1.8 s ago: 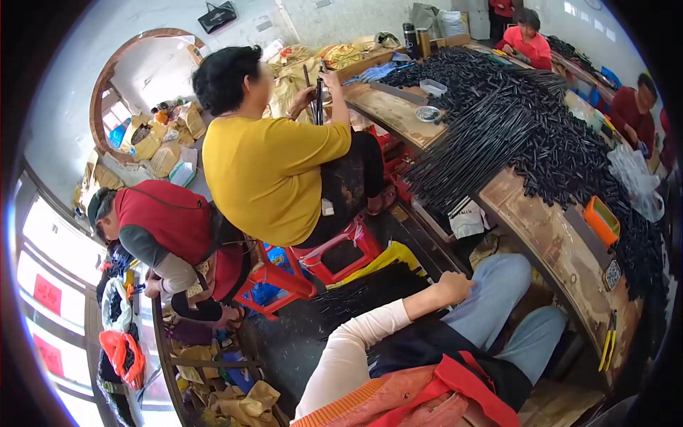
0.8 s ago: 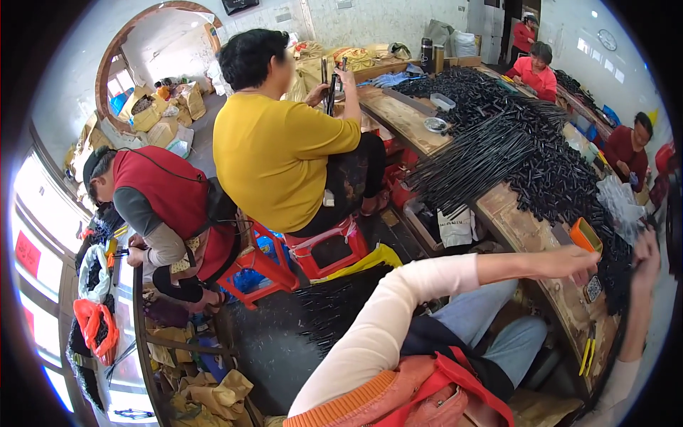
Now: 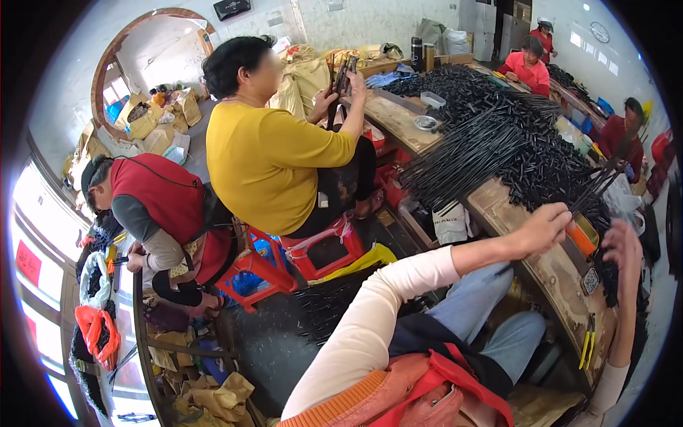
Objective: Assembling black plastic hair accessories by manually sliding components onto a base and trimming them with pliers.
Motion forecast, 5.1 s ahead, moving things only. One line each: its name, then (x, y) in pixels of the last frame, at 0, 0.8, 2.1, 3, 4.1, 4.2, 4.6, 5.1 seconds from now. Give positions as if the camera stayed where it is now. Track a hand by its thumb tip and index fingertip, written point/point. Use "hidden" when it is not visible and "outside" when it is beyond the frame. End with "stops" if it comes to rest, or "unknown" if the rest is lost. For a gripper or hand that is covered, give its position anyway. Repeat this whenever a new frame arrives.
bundle of thin black ribs: (585, 199) (579, 268) (602, 258) (578, 287) (566, 257) (565, 259) (568, 266) (579, 280)
left hand: (570, 218)/(569, 231) (570, 285)/(577, 291) (581, 281)/(583, 289) (570, 276)/(569, 283) (568, 251)/(573, 262) (568, 255)/(572, 265) (569, 271)/(572, 274) (591, 262)/(588, 280)
right hand: (627, 225)/(613, 226) (624, 204)/(607, 191) (612, 245)/(602, 230) (579, 271)/(573, 275) (626, 192)/(610, 190) (625, 182)/(608, 178) (598, 222)/(588, 214) (618, 218)/(597, 204)

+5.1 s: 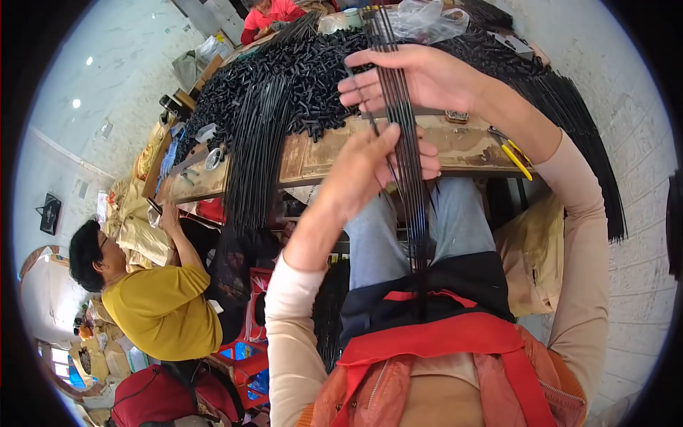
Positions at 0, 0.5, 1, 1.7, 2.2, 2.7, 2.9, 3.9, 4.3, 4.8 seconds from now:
bundle of thin black ribs: (404, 149) (405, 148) (402, 138) (397, 150) (399, 137) (396, 123) (395, 120) (396, 133) stops
left hand: (395, 124)/(421, 133) (390, 132)/(420, 139) (384, 113)/(410, 120) (370, 135)/(375, 126) (391, 141)/(393, 121) (404, 154)/(409, 132) (405, 155)/(412, 129) (391, 116)/(397, 106) (390, 116)/(396, 107) (388, 120)/(391, 109)
right hand: (373, 54)/(346, 71) (387, 45)/(363, 65) (377, 79)/(358, 85) (393, 180)/(384, 174) (399, 182)/(391, 171) (410, 81)/(408, 81) (410, 89)/(409, 88) (433, 117)/(406, 102) (427, 117)/(403, 99) (414, 112)/(404, 99)

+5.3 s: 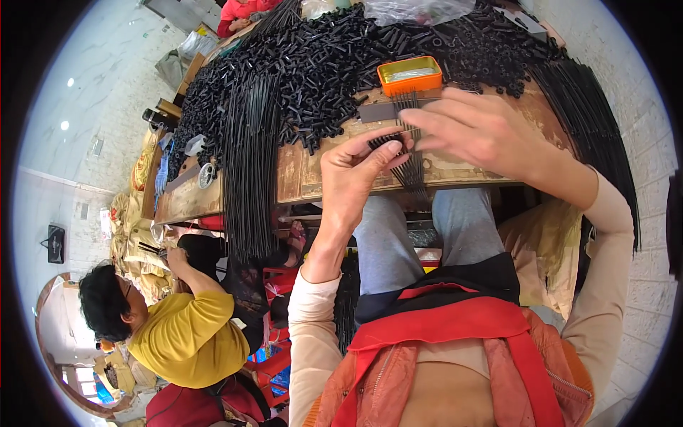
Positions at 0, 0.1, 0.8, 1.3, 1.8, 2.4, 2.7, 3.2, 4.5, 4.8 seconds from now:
bundle of thin black ribs: (411, 165) (410, 166) (408, 171) (409, 160) (413, 154) (412, 156) (413, 156) (413, 155) (413, 156) (416, 196)
thin silver wire: (410, 129) (416, 128) (405, 143) (396, 157) (417, 219) (395, 212) (395, 213) (395, 210) (406, 194) (402, 237)
left hand: (397, 146)/(399, 128) (396, 143)/(400, 127) (407, 154)/(410, 131) (416, 201)/(418, 157) (404, 191)/(436, 160) (424, 193)/(432, 157) (426, 193)/(433, 158) (425, 193)/(434, 158) (426, 195)/(436, 151) (400, 196)/(434, 167)
right hand: (437, 142)/(420, 124) (456, 133)/(441, 116) (438, 146)/(422, 132) (452, 86)/(441, 77) (416, 75)/(411, 72) (430, 101)/(419, 93) (425, 100)/(418, 93) (414, 97)/(411, 92) (415, 70)/(413, 69) (427, 98)/(421, 95)

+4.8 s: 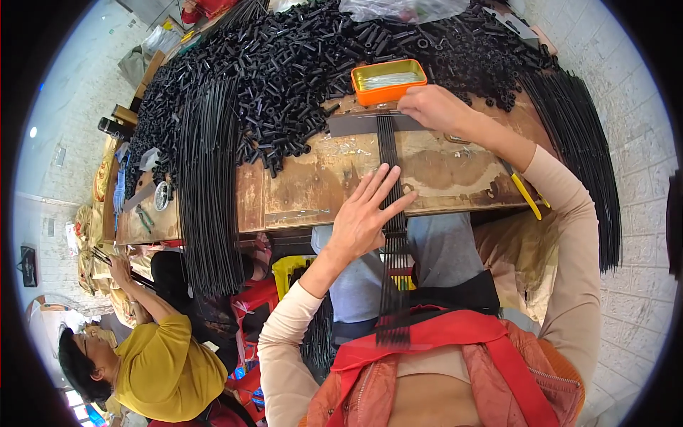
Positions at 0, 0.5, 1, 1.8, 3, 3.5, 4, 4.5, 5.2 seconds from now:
bundle of thin black ribs: (394, 224) (394, 226) (394, 225) (395, 220) (424, 157) (446, 238) (408, 225) (410, 232) (404, 227)
thin silver wire: (381, 273) (373, 355) (379, 353) (386, 334) hidden hidden hidden hidden hidden
left hand: (375, 223)/(415, 193) (376, 222)/(415, 193) (377, 223)/(416, 193) (378, 223)/(412, 190) (417, 209)/(413, 217) (439, 241)/(440, 210) (409, 300)/(413, 289) (362, 212)/(369, 200) (315, 29)/(313, 35)
right hand: (408, 110)/(401, 106) (410, 112)/(399, 111) (395, 111)/(387, 107) (407, 101)/(391, 88) (554, 162)/(570, 116) (489, 129)/(453, 159) (409, 252)/(401, 259) (410, 230)/(402, 228) (391, 232)/(393, 232)

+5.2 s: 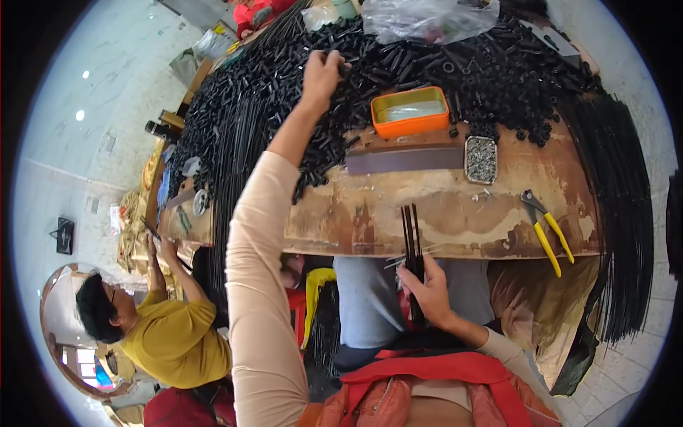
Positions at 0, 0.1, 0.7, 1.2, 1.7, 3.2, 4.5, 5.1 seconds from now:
bundle of thin black ribs: (414, 267) (417, 263) (411, 267) (419, 273) (419, 279) (410, 271) (399, 286) (415, 385)
short black plastic cap: hidden (326, 78) (393, 163) outside outside outside (344, 211) (349, 258)
black plastic runner tube: hidden hidden (377, 171) outside outside outside (325, 227) (310, 311)
left hand: (340, 53)/(339, 59) (335, 73)/(335, 78) (403, 176)/(392, 160) outside outside outside (347, 236)/(351, 222) (323, 297)/(336, 287)
right hand: (400, 271)/(402, 270) (403, 268)/(406, 268) (401, 272)/(399, 271) (410, 273)/(413, 277) (405, 277)/(406, 274) (397, 274)/(401, 273) (425, 277)/(389, 277) (392, 333)/(388, 325)

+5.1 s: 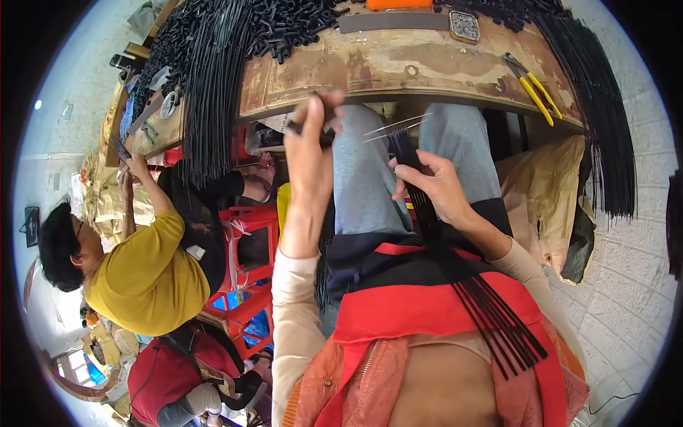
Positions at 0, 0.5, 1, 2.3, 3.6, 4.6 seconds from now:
short black plastic cap: (353, 76) (355, 121) (366, 130) (372, 126) (375, 130) (381, 126)
black plastic runner tube: (309, 132) (346, 150) (350, 160) (354, 158) (358, 171) (366, 165)
left hand: (329, 105)/(342, 100) (346, 119)/(360, 117) (357, 129)/(369, 124) (369, 131)/(374, 122) (375, 146)/(377, 128) (366, 127)/(378, 113)

